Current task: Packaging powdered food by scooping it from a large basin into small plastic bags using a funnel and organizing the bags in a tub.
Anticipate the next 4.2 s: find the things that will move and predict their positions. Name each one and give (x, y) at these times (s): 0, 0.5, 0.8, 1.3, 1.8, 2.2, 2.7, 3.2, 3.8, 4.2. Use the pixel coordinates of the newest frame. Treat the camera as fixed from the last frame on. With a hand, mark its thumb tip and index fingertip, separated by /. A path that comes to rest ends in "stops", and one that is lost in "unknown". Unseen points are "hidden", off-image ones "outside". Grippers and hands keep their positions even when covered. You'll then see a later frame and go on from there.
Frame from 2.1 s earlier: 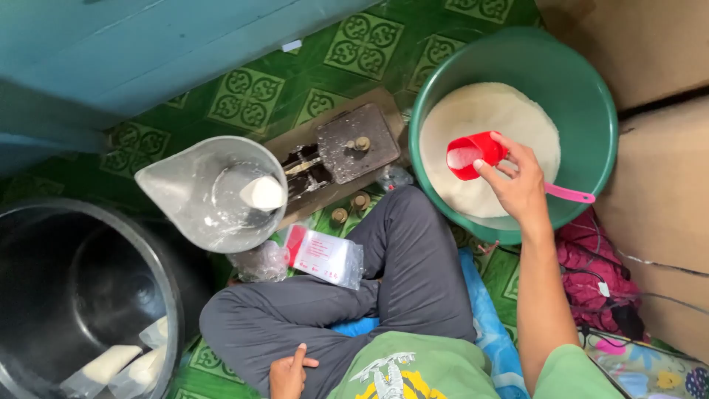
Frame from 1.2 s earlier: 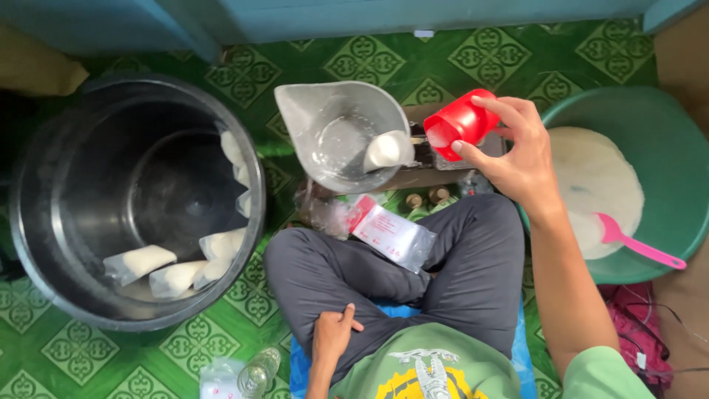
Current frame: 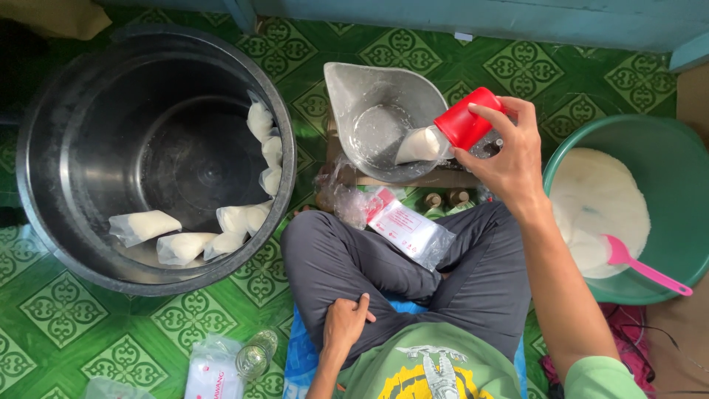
right hand: (459, 151)/(473, 108) (456, 148)/(476, 104) (474, 138)/(497, 95) (455, 152)/(468, 108) (457, 148)/(473, 105) (457, 151)/(475, 107) (451, 154)/(464, 111) (481, 145)/(506, 103) (448, 158)/(460, 119) (454, 155)/(473, 113)

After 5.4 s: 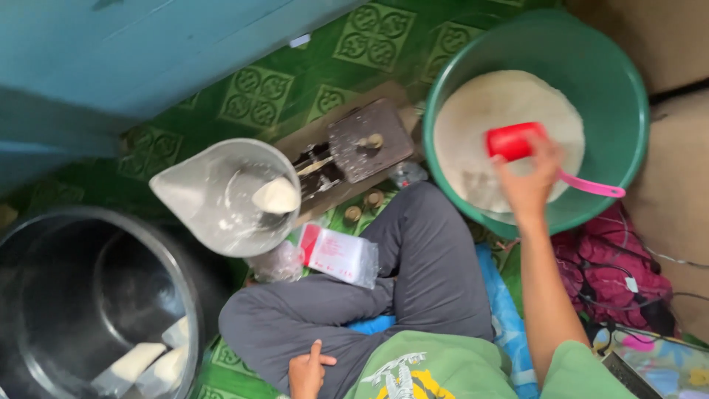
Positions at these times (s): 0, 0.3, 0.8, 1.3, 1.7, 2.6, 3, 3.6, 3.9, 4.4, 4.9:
red plastic cup: (515, 142) (510, 158) (479, 175) stops
small clear bag of white powder: (276, 196) (276, 196) (276, 196) (276, 196) (276, 196) (276, 196) (284, 202) (280, 201) (277, 198) (245, 218) (269, 334)
left hand: (317, 343)/(332, 365) (316, 341)/(329, 362) (318, 340)/(331, 360) (318, 348)/(333, 367) (311, 357)/(327, 375) (307, 360)/(323, 381) (307, 360)/(323, 383) (306, 360)/(321, 383) (307, 361)/(322, 381) (311, 368)/(324, 383) outside
right hand: (499, 162)/(526, 134) (497, 179)/(518, 149) (485, 181)/(491, 160) (485, 182)/(484, 180) (304, 215)/(297, 202) (260, 210)/(252, 202) (245, 215)/(240, 211) (251, 212)/(243, 181) (247, 214)/(254, 207) (201, 260)/(212, 246) outside

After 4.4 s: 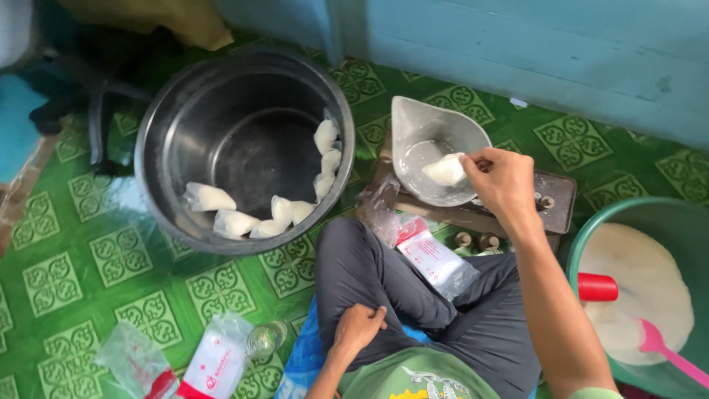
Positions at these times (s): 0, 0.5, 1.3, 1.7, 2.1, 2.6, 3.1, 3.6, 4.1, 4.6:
small clear bag of white powder: (446, 170) (416, 256) (383, 374) outside outside outside outside (388, 341) (434, 271) (462, 237)
left hand: (383, 311)/(380, 331) (446, 317)/(391, 248) outside/(389, 384) outside outside outside outside (422, 376)/(409, 340) (459, 300)/(449, 265) (467, 252)/(470, 208)
right hand: (466, 161)/(473, 161) (444, 263)/(448, 272) (442, 393)/(438, 377) (600, 336)/(605, 329) (614, 364)/(601, 367) (614, 383)/(601, 393) (592, 311)/(581, 319) (585, 339)/(590, 330) (525, 301)/(546, 265) (493, 221)/(497, 198)

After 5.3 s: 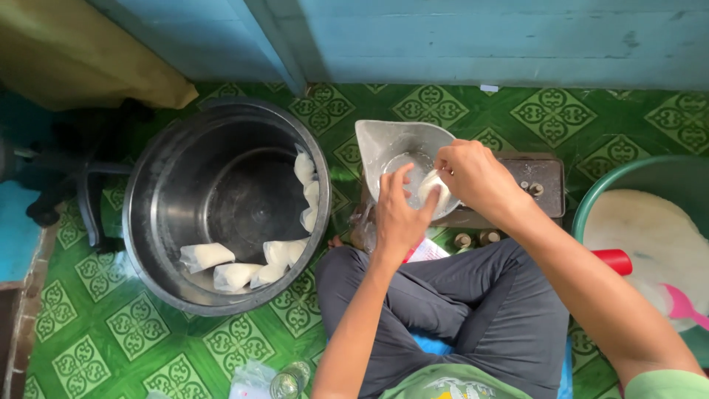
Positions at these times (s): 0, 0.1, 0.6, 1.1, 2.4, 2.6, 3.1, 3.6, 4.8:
left hand: (441, 191)/(414, 167) (435, 192)/(419, 169) (426, 191)/(428, 178) (427, 190)/(428, 176) (337, 337)/(326, 327) (304, 331)/(300, 321) (314, 345)/(326, 345) outside/(318, 396) (362, 343)/(370, 341)
right hand: (445, 172)/(446, 173) (447, 171)/(446, 172) (448, 173)/(445, 170) (446, 176)/(444, 171) (425, 336)/(427, 328) (389, 334)/(385, 316) (383, 355)/(384, 360) (392, 378)/(393, 383) outside

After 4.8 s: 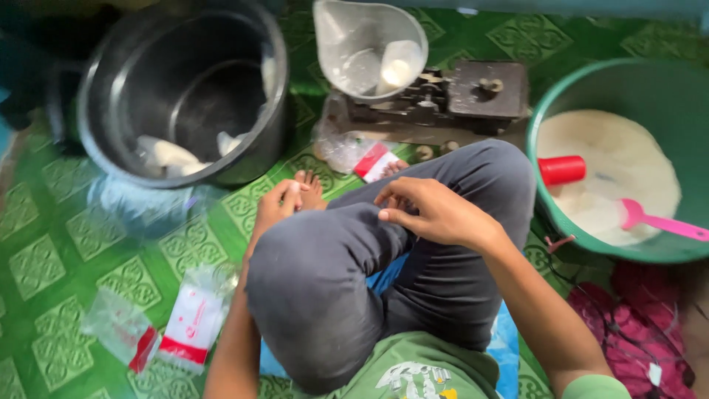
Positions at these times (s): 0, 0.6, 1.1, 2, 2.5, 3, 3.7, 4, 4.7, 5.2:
red plastic cup: (561, 170) (552, 177) (557, 185) (584, 182) (585, 177) (614, 158) (513, 56) (471, 54) (458, 53) (447, 57)
left hand: (297, 188)/(306, 191) (348, 196)/(326, 203) (348, 188)/(331, 179) (357, 187)/(342, 164) (340, 189)/(330, 174) (329, 184)/(331, 177) (350, 196)/(337, 204) (333, 189)/(326, 181) (320, 188)/(320, 183) (324, 189)/(324, 186)
right hand: (380, 214)/(382, 206) (567, 144)/(567, 133) (569, 161)/(597, 146) (604, 153)/(629, 138) (627, 145)/(645, 130) (665, 117)/(679, 96) (480, 9)/outside (419, 21)/outside (399, 33)/outside (388, 38)/outside

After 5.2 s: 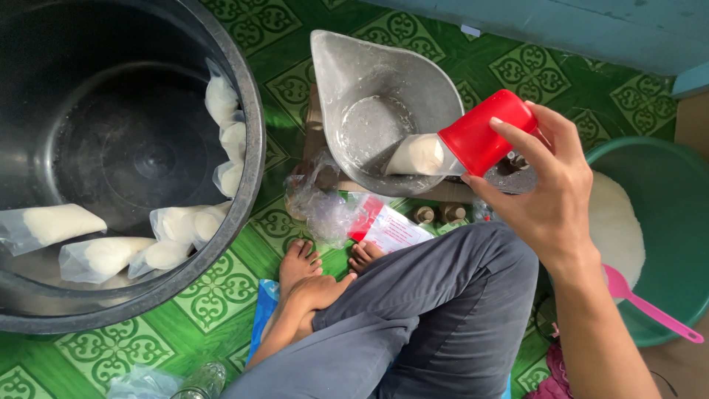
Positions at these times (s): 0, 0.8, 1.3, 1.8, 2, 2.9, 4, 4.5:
red plastic cup: (487, 133) (505, 133) (630, 186) (677, 260) (663, 258) (663, 265) (674, 198) (547, 120)
left hand: (310, 256)/(309, 248) (324, 264)/(310, 252) (344, 274)/(316, 273) (333, 267)/(322, 259) (332, 259)/(322, 237) (325, 265)/(316, 240) (334, 276)/(310, 274) (344, 280)/(319, 289)
right hand: (474, 179)/(495, 122) (514, 159)/(539, 109) (649, 211)/(669, 172) (648, 273)/(689, 258) (635, 276)/(673, 255) (670, 277)/(683, 258) (678, 216)/outside (534, 160)/(581, 90)

